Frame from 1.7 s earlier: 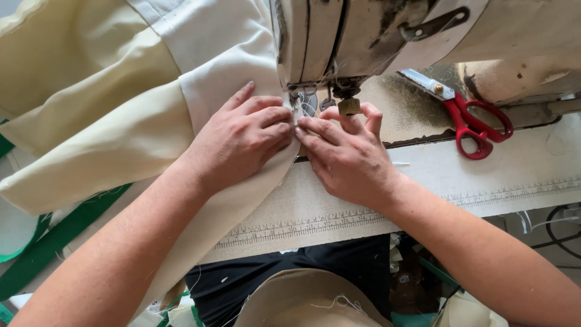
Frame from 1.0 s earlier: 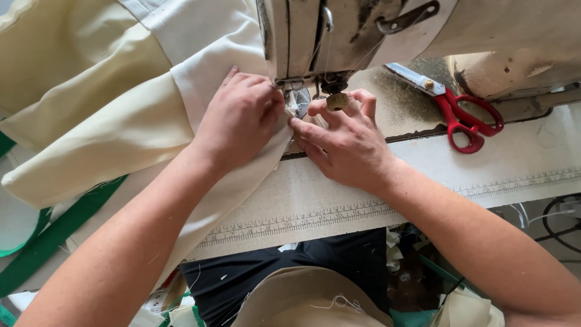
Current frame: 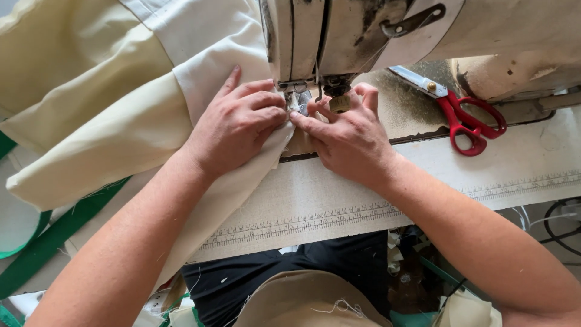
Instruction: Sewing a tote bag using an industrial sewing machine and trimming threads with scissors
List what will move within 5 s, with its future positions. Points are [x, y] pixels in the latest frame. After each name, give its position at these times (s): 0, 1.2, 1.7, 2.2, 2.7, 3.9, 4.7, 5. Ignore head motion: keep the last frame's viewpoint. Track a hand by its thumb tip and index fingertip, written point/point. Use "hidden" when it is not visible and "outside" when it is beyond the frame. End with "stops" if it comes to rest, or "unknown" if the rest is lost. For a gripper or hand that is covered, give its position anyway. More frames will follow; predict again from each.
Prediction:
cream and white tote bag with green handles: [147, 95] [143, 82] [145, 88] [134, 99] [161, 51] [157, 60] stops
red-handled scissors: [451, 103] [451, 103] [451, 103] [451, 103] [451, 110] [378, 148] [382, 140] [383, 143]
left hand: [286, 121]/[285, 118] [276, 105]/[278, 109] [276, 108]/[279, 110] [281, 109]/[272, 74] [284, 114]/[292, 91] [288, 125]/[275, 96] stops

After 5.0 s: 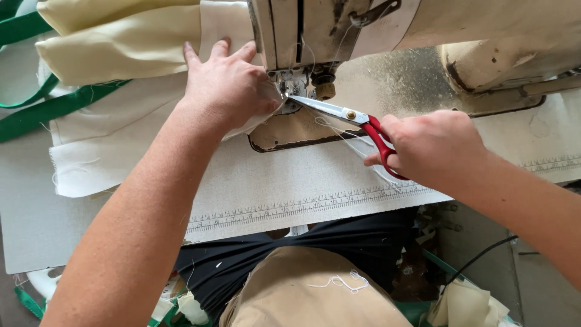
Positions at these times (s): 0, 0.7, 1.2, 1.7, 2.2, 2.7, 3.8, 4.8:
cream and white tote bag with green handles: [159, 45] [159, 43] [150, 84] [148, 85] [136, 88] [137, 99] [151, 131] [141, 125]
red-handled scissors: [370, 124] [397, 113] [445, 79] stops
left hand: [280, 107]/[271, 83] [283, 104]/[276, 83] [199, 173]/[138, 114] [185, 107]/[193, 90] [186, 174]/[184, 178] [243, 95]/[248, 82] [233, 68]/[198, 35] [232, 104]/[236, 108]
right hand: [366, 160]/[405, 139] [378, 150]/[417, 159] [401, 126]/[413, 92] [274, 202]/[271, 167] [311, 136]/[309, 119] [285, 117]/[276, 105] [306, 166]/[300, 163] [285, 165]/[288, 135]

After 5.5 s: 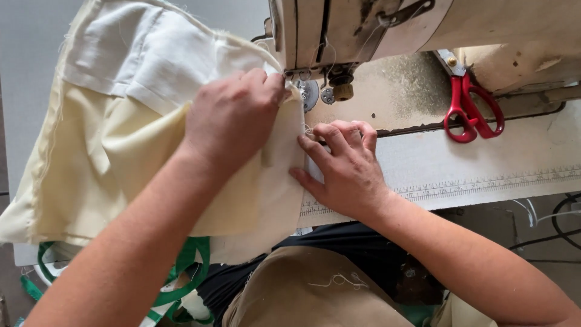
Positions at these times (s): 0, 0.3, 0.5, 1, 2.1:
cream and white tote bag with green handles: [163, 132] [161, 137] [162, 138] [169, 154] [171, 165]
left hand: [280, 86]/[268, 89] [274, 134]/[282, 142] [288, 129]/[295, 109] [291, 138]/[299, 116] [298, 138]/[298, 130]

